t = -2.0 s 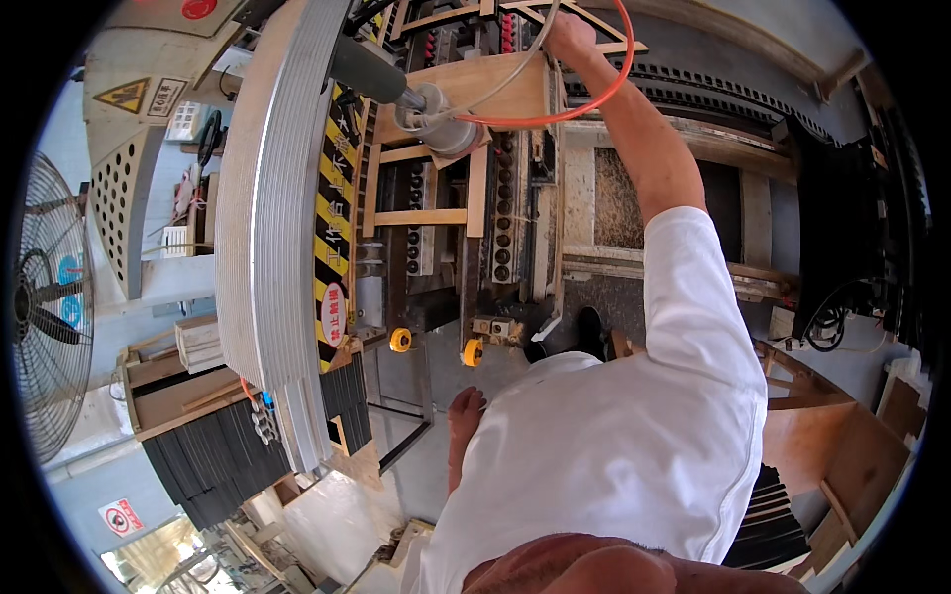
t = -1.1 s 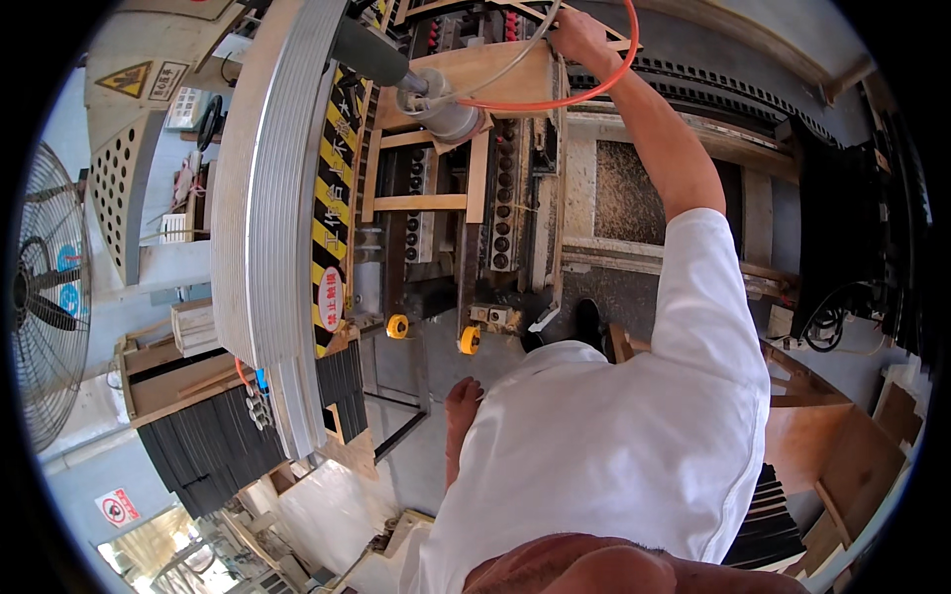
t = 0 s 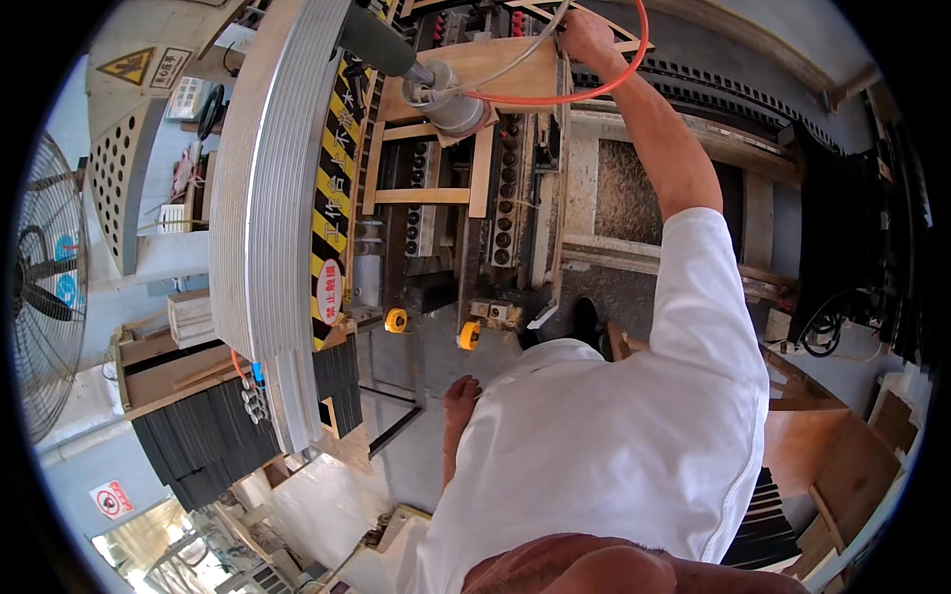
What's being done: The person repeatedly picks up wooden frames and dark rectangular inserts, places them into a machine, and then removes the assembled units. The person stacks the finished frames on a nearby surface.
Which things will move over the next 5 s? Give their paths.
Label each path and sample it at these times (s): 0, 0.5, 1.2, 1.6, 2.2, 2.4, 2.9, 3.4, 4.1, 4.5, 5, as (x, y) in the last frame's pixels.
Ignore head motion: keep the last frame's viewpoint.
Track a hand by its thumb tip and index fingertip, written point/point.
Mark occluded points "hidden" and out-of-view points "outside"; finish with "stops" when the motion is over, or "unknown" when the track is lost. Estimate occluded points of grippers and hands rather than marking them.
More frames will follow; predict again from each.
wooden frame with black edges: (428, 162) (428, 162) (428, 162) (428, 162) (428, 162) (428, 162) (421, 161) (418, 244) (423, 400) (416, 413) (414, 418)
wooden frame with black edges: (582, 21) (583, 22) (618, 59) (610, 69) (651, 138) (676, 181) (493, 306) (397, 283) (405, 205) (410, 185) (417, 177)
left hand: (475, 383)/(472, 377) (475, 379)/(472, 373) (474, 379)/(471, 372) (471, 378)/(468, 371) (410, 313)/(416, 298) (431, 249)/(445, 234) (410, 171)/(427, 162) (438, 266)/(439, 244) (427, 408)/(430, 391) (421, 426)/(421, 411) (416, 423)/(417, 412)
right hand: (557, 28)/(560, 23) (557, 27)/(557, 27) (624, 70)/(624, 56) (626, 92)/(633, 83) (667, 122)/(666, 131) (693, 172)/(690, 165) (563, 310)/(563, 283) (446, 272)/(433, 254) (442, 198)/(427, 184) (437, 185)/(418, 171) (441, 168)/(425, 154)

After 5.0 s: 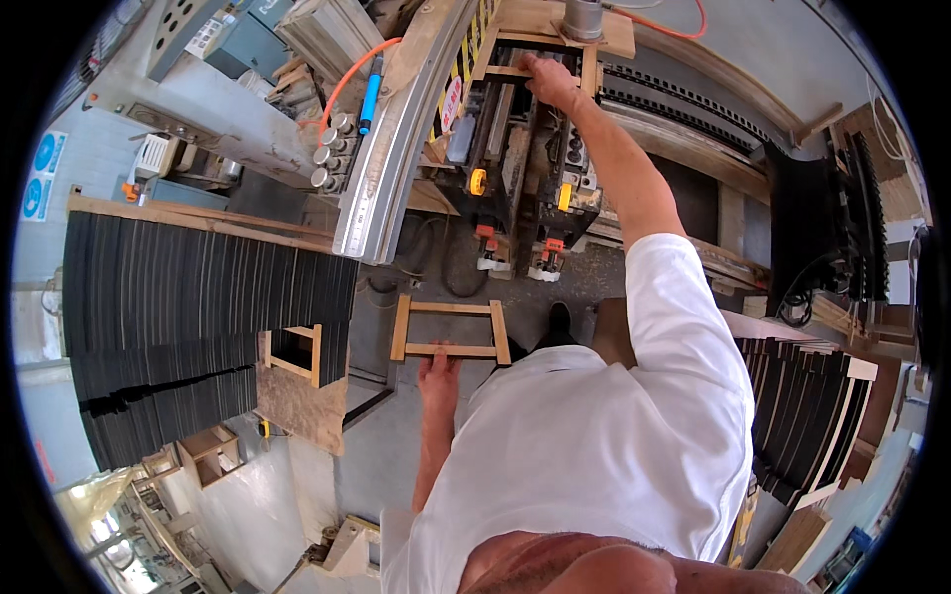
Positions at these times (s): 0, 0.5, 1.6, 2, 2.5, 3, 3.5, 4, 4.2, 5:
wooden frame with black edges: (450, 330) (459, 314) (457, 304) (395, 349) (299, 388) (304, 335) (290, 352) stops
wooden frame with black edges: (840, 431) (840, 431) (840, 431) (840, 431) (840, 431) (840, 431) (840, 431) (844, 421) (845, 421) (739, 263)
left hand: (439, 350)/(439, 339) (445, 332)/(443, 325) (452, 320)/(451, 314) (394, 375)/(387, 366) (291, 413)/(291, 406) (300, 353)/(303, 358) (439, 350)/(436, 336) (509, 326)/(509, 318) (514, 299)/(516, 293) (526, 71)/(530, 79)
right hand: (532, 78)/(522, 63) (522, 84)/(515, 72) (530, 79)/(520, 68) (527, 81)/(523, 66) (502, 120)/(503, 111) (509, 324)/(510, 319) (593, 345)/(594, 327) (829, 437)/(840, 429) (828, 440)/(839, 429) (717, 346)/(727, 329)

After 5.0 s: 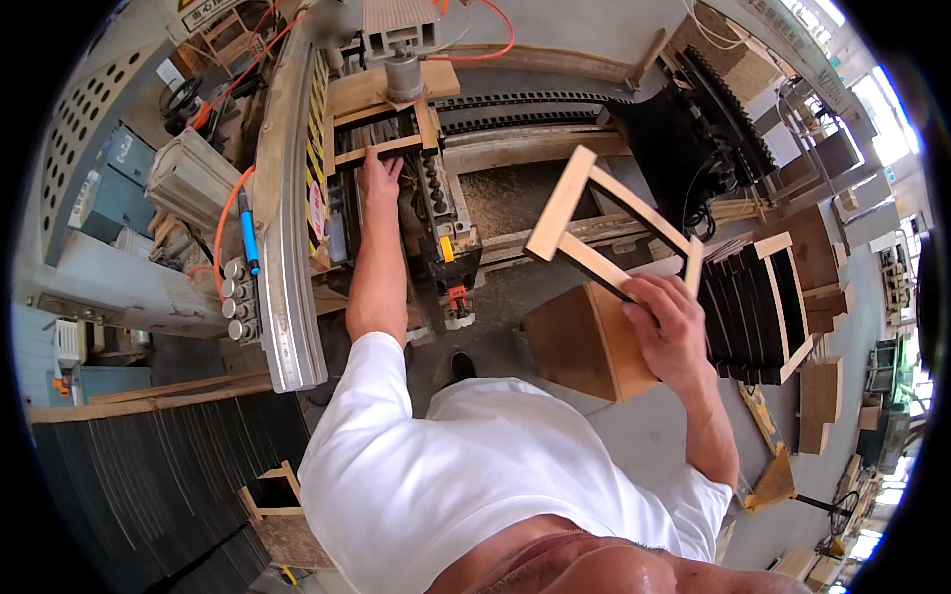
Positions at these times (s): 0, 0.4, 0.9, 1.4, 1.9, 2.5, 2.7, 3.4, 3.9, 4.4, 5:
wooden frame with black edges: (377, 131) (386, 173) (390, 181) (418, 277) (390, 334) (390, 374) (402, 369) (415, 368) (405, 370) (357, 458) (276, 487)
wooden frame with black edges: (618, 230) (472, 173) (400, 176) (386, 141) (375, 133) (376, 135) (372, 137) (373, 134) (370, 136) (368, 129) (384, 138)
left hand: (371, 146)/(377, 152) (386, 198)/(389, 195) (392, 221)/(389, 210) (414, 329)/(405, 312) (394, 377)/(389, 362) (391, 399)/(389, 392) (405, 394)/(404, 388) (419, 386)/(418, 385) (410, 384)/(412, 381) (370, 476)/(365, 469) (283, 514)/(280, 509)
right hand: (634, 305)/(635, 287) (492, 216)/(483, 202) (417, 208)/(408, 192) (396, 167)/(384, 156) (390, 157)/(379, 147) (385, 159)/(377, 148) (386, 157)/(378, 150) (386, 153)/(371, 146) (384, 158)/(367, 148) (389, 149)/(374, 137) (378, 206)/(377, 194)

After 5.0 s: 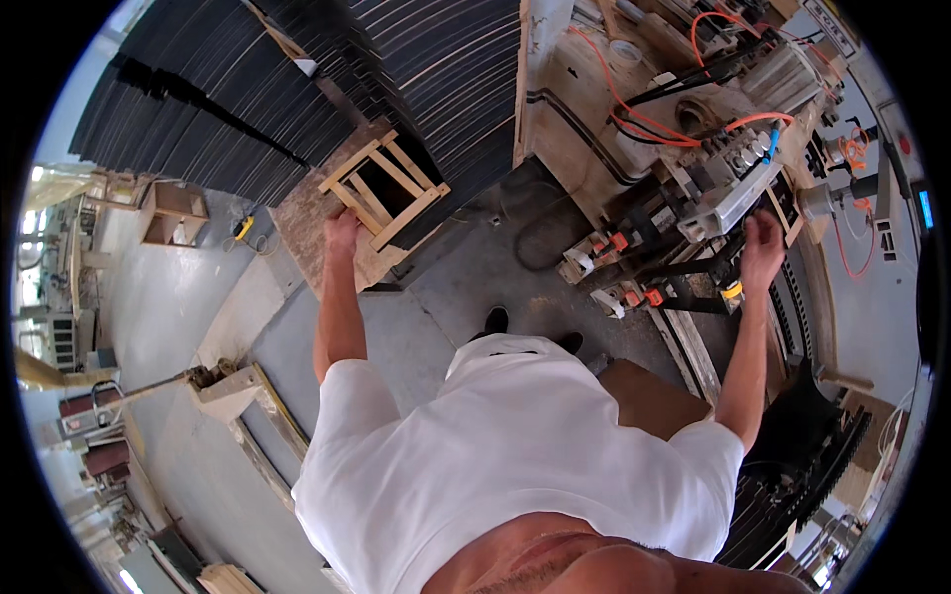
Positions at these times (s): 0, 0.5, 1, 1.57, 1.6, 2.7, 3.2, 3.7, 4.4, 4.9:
wooden frame with black edges: (782, 205) (782, 205) (782, 205) (782, 205) (782, 205) (761, 198) (769, 220) (744, 273) (675, 269) (630, 263)
wooden frame with black edges: (771, 551) (771, 551) (764, 552) (772, 548) (776, 551) (806, 301) (770, 222) (768, 192) (772, 181) (770, 180)
left hand: (348, 210)/(350, 203) (389, 210)/(375, 197) (598, 307)/(603, 297) (696, 264)/(696, 255) (701, 257)/(700, 248) (737, 201)/(734, 203) (728, 230)/(733, 220) (685, 275)/(687, 261) (613, 278)/(617, 267) (582, 271)/(583, 263)
right hand: (750, 215)/(755, 209) (689, 301)/(696, 294) (777, 524)/(791, 526) (759, 557)/(768, 556) (761, 559)/(771, 558) (782, 316)/(791, 305) (743, 245)/(752, 225) (749, 208)/(753, 192) (754, 191)/(757, 177) (754, 189)/(756, 176)

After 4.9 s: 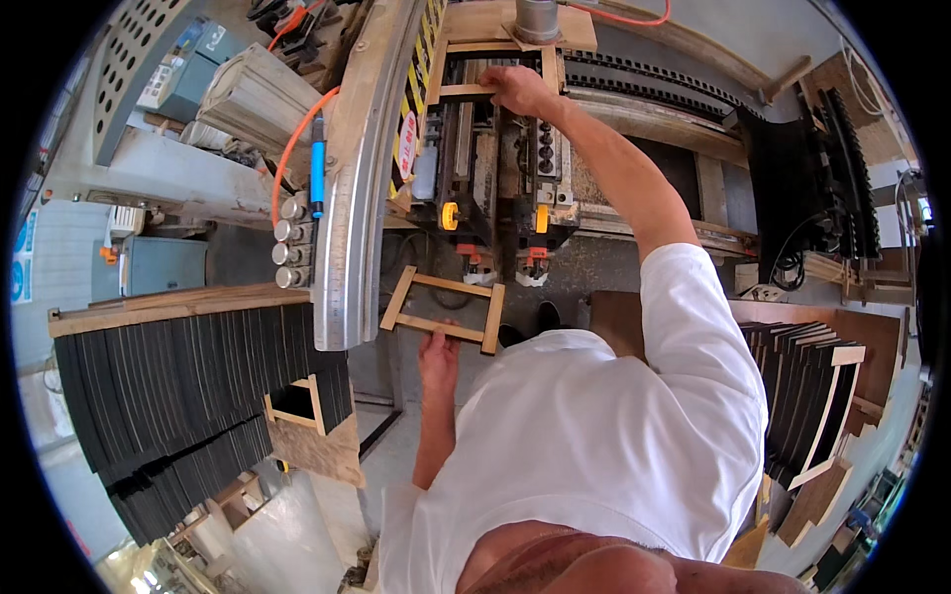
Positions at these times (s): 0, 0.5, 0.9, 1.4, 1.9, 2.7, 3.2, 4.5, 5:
wooden frame with black edges: (444, 307) (470, 311) (457, 320) (378, 402) (296, 422) (288, 411) (295, 405) stops
wooden frame with black edges: (493, 70) (487, 71) (489, 67) (488, 65) (496, 81) (496, 81) (496, 81) (501, 74) (506, 130)
wooden frame with black edges: (832, 414) (832, 414) (832, 414) (832, 414) (832, 414) (832, 414) (833, 405) (695, 245) (528, 129)
left hand: (440, 330)/(439, 320) (467, 326)/(468, 320) (459, 328)/(459, 320) (388, 416)/(385, 408) (300, 436)/(299, 430) (328, 385)/(304, 383) (315, 385)/(297, 382) (491, 86)/(490, 95) (490, 162)/(508, 158)
right hand: (495, 94)/(484, 81) (494, 99)/(483, 84) (495, 96)/(484, 80) (499, 86)/(485, 71) (462, 184)/(460, 167) (567, 340)/(568, 328) (813, 408)/(830, 401) (683, 305)/(686, 287) (539, 172)/(529, 154)

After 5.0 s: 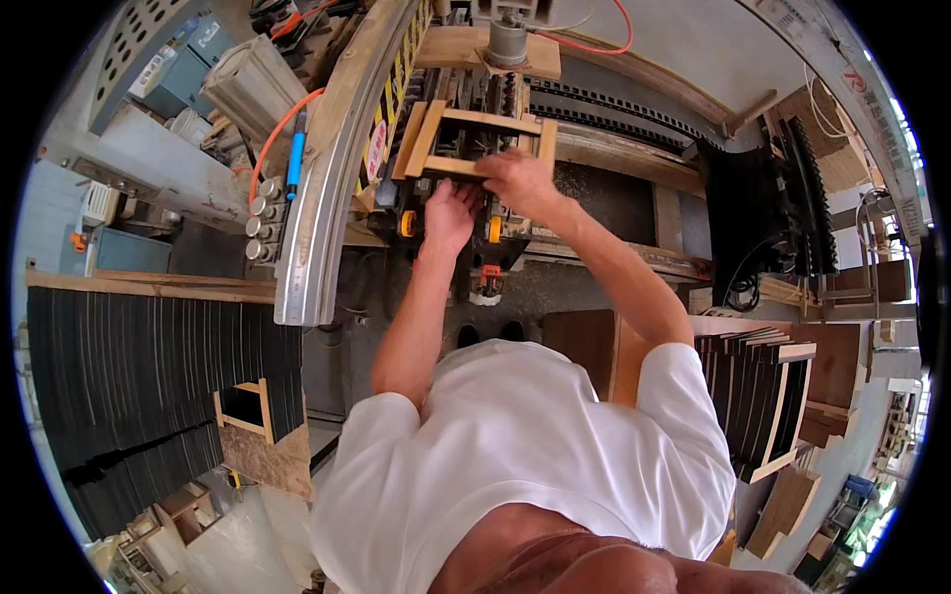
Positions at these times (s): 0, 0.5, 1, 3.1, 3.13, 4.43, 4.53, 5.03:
wooden frame with black edges: (461, 146) (468, 145) (468, 219) (418, 323) (418, 325) (422, 334) (422, 337) (419, 345)
wooden frame with black edges: (481, 146) (492, 143) (479, 111) (455, 92) (455, 92) (473, 94) (474, 90) (460, 92)
left hand: (445, 178)/(462, 174) (428, 178)/(442, 170) (429, 256)/(435, 242) (402, 350)/(404, 342) (403, 350)/(405, 342) (401, 356)/(403, 352) (403, 357)/(405, 354) (403, 363)/(410, 361)
right hand: (490, 185)/(481, 169) (473, 183)/(466, 170) (471, 148)/(466, 130) (454, 121)/(450, 110) (452, 121)/(448, 110) (457, 114)/(455, 99) (492, 111)/(496, 95) (505, 103)/(517, 96)

